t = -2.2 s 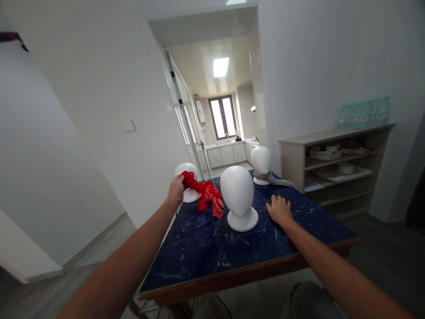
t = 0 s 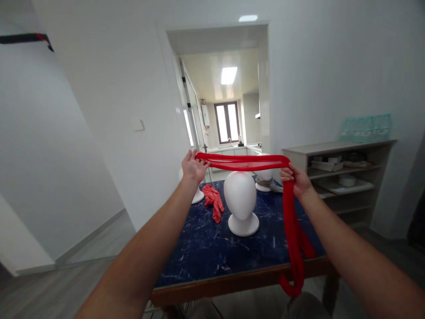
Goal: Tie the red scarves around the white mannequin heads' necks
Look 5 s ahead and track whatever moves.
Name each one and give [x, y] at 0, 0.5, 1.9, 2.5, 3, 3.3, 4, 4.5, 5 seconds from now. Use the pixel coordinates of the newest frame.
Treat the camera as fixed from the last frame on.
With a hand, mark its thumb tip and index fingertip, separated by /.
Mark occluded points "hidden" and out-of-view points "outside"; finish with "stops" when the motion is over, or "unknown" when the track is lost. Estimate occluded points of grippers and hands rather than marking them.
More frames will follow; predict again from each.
bright red scarf: [287, 182] [276, 214] [255, 229] [252, 230] [248, 232] [247, 226] [246, 230] [247, 230] [255, 231]
left hand: [192, 151]/[198, 148] [203, 178]/[206, 176] [233, 229]/[234, 224] [242, 234]/[245, 233] [250, 234]/[246, 221] [250, 231]/[242, 215] [242, 225]/[238, 225] [245, 224]/[238, 223] [246, 225]/[236, 222]
right hand: [286, 164]/[291, 170] [272, 188]/[270, 185] [253, 223]/[255, 224] [254, 224]/[252, 222] [246, 221]/[248, 226] [241, 228]/[241, 230] [258, 228]/[250, 227] [247, 239]/[244, 238] [257, 234]/[255, 235]

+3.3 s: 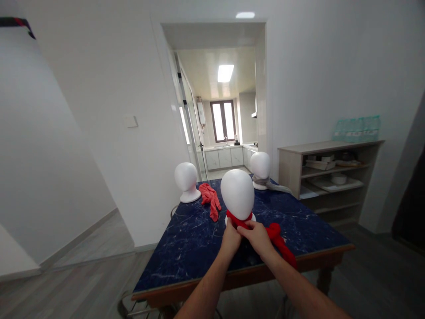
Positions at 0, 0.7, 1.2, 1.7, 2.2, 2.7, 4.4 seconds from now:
bright red scarf: [244, 224] [243, 228] [245, 228] [253, 229] [259, 232] [271, 226] [283, 214]
left hand: [248, 229]/[239, 213] [239, 223]/[235, 223] [242, 221]/[235, 221] [244, 223]/[233, 220] [244, 222]/[233, 220] [243, 223]/[234, 220] [242, 232]/[234, 208]
right hand: [239, 226]/[239, 228] [255, 226]/[247, 224] [244, 237]/[242, 236] [255, 231]/[253, 233] [276, 246]/[277, 244] [295, 234]/[290, 233] [241, 220]/[244, 204]

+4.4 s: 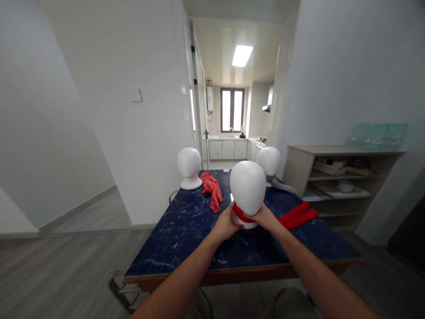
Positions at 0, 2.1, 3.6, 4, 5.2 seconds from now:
white mannequin head: [248, 192] [286, 178] stops
white mannequin head: [189, 167] [189, 167] [189, 167] [190, 166] [233, 180]
bright red scarf: [292, 216] [285, 195] [289, 198] stops
left hand: [244, 228]/[237, 201] [239, 223]/[244, 220] [191, 189]/[178, 186] [194, 183]/[177, 180] [242, 205]/[229, 194]
right hand: [244, 216]/[249, 200] [284, 201]/[292, 194] [250, 207]/[252, 208] [249, 207]/[252, 206] [251, 201]/[246, 199]

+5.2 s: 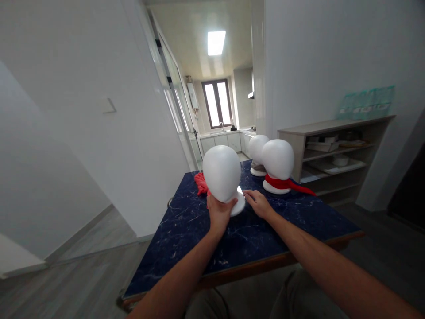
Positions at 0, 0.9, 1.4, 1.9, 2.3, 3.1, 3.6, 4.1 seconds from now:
white mannequin head: [222, 177] [231, 190] stops
coral red scarf: [201, 184] [201, 184] [202, 189] [204, 193] [193, 229] [181, 223] [189, 219] [271, 235]
left hand: [237, 201]/[222, 192] [242, 216]/[230, 200] unknown
right hand: [245, 195]/[241, 194] [247, 195]/[246, 204] [249, 192]/[248, 199] [250, 192]/[249, 196] [250, 193]/[250, 196] [254, 191]/[253, 195] [237, 203]/[243, 174] [243, 186]/[242, 172]

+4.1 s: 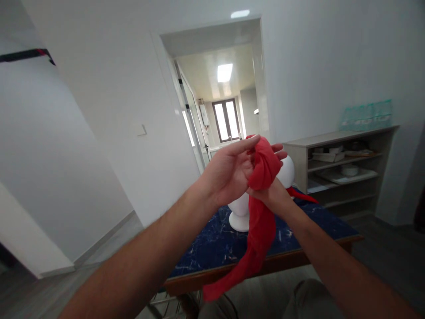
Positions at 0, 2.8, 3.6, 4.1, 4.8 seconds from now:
coral red scarf: [261, 217] [267, 228] [243, 233] stops
left hand: [260, 137]/[276, 137] [237, 223]/[240, 218] [236, 224]/[242, 227] [239, 228]/[244, 228] [242, 222]/[240, 221]
right hand: [245, 188]/[245, 179] [254, 202]/[255, 204] [243, 218]/[244, 218] [244, 219]/[242, 220] [241, 219]/[241, 216]

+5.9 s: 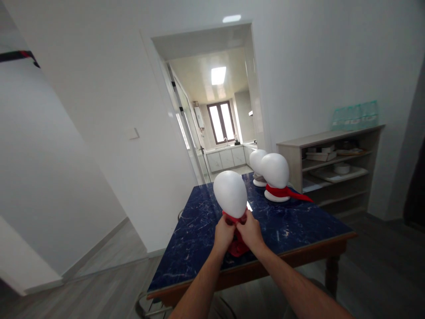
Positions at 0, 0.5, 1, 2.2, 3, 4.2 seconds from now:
coral red scarf: [237, 236] [235, 230] [236, 229] [242, 231] [242, 227] [261, 218]
left hand: [237, 224]/[236, 217] [235, 223]/[233, 220] [236, 223]/[235, 221] [233, 220]/[236, 222] [240, 233]/[238, 224] [244, 231]/[227, 207]
right hand: [238, 221]/[239, 211] [241, 224]/[239, 209] [244, 224]/[239, 215] [242, 224]/[243, 228] [249, 235]/[253, 235] [277, 220]/[281, 222]

